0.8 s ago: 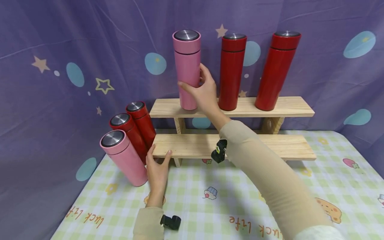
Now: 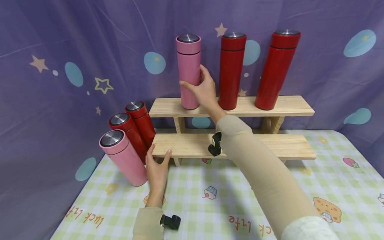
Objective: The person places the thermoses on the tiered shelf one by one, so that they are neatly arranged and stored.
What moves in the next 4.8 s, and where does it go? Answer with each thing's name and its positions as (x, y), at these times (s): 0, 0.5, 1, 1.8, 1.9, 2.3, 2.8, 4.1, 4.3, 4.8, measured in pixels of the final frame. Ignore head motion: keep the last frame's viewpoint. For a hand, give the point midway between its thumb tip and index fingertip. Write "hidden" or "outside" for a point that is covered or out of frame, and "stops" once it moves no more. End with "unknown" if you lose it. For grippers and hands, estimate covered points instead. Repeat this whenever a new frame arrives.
right hand: (183, 72) (183, 73) (183, 73) (190, 72) (192, 73) (198, 82) (211, 106) (274, 142) (282, 143) (302, 142)

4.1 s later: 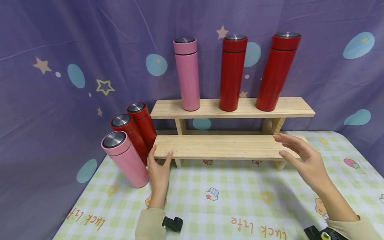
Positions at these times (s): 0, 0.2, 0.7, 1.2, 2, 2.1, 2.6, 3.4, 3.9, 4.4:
left hand: (158, 149) (158, 149) (159, 149) (158, 149) (159, 149) (159, 149) (159, 149) (158, 152) (155, 165) (138, 179)
right hand: (276, 143) (283, 144) (303, 142) (311, 142) (301, 145) (300, 144) (296, 143) stops

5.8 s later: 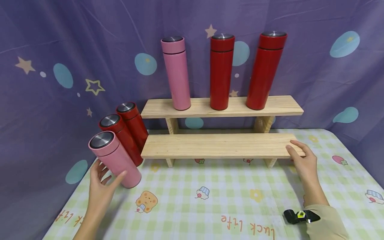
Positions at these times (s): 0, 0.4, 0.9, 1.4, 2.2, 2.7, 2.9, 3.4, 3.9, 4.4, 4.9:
pink thermos: (117, 160) (117, 159) (117, 160) (111, 156) (130, 146) (154, 140) (162, 139) (184, 134) (206, 125) (230, 121) (247, 117)
left hand: (108, 163) (114, 161) (114, 160) (112, 158) (131, 147) (156, 141) (163, 140) (184, 137) (205, 127) (227, 122) (244, 119)

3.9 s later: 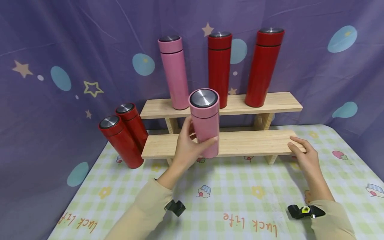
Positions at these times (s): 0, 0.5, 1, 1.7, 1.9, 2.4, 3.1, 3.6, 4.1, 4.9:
pink thermos: (206, 124) (229, 119) (246, 115) (263, 112) (264, 113) (268, 114) stops
left hand: (204, 126) (226, 121) (243, 117) (259, 112) (260, 112) (264, 113) (267, 114) (264, 112) (255, 116) (218, 140)

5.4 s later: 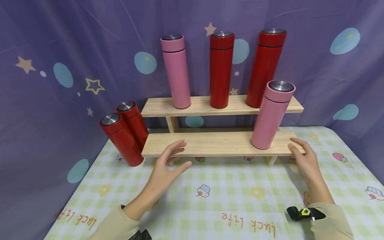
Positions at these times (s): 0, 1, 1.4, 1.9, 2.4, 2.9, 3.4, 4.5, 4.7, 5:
red thermos: (123, 140) (123, 140) (123, 140) (123, 140) (123, 139) (118, 141) (109, 140) (119, 136) (125, 135) (134, 132)
left hand: (184, 151) (121, 157) (112, 154) (112, 144) (119, 140) (116, 142) (109, 141) (119, 137) (124, 135) (133, 133)

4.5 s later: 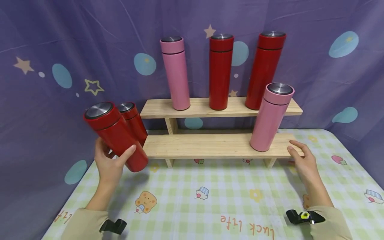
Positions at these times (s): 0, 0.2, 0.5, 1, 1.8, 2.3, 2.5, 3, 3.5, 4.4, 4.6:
red thermos: (118, 137) (124, 136) (133, 133) (148, 131) (178, 126) (202, 122) (209, 121) (219, 119) (224, 118) stops
left hand: (118, 138) (123, 137) (132, 135) (147, 132) (176, 127) (198, 124) (204, 122) (215, 119) (220, 117) (211, 120) (200, 123)

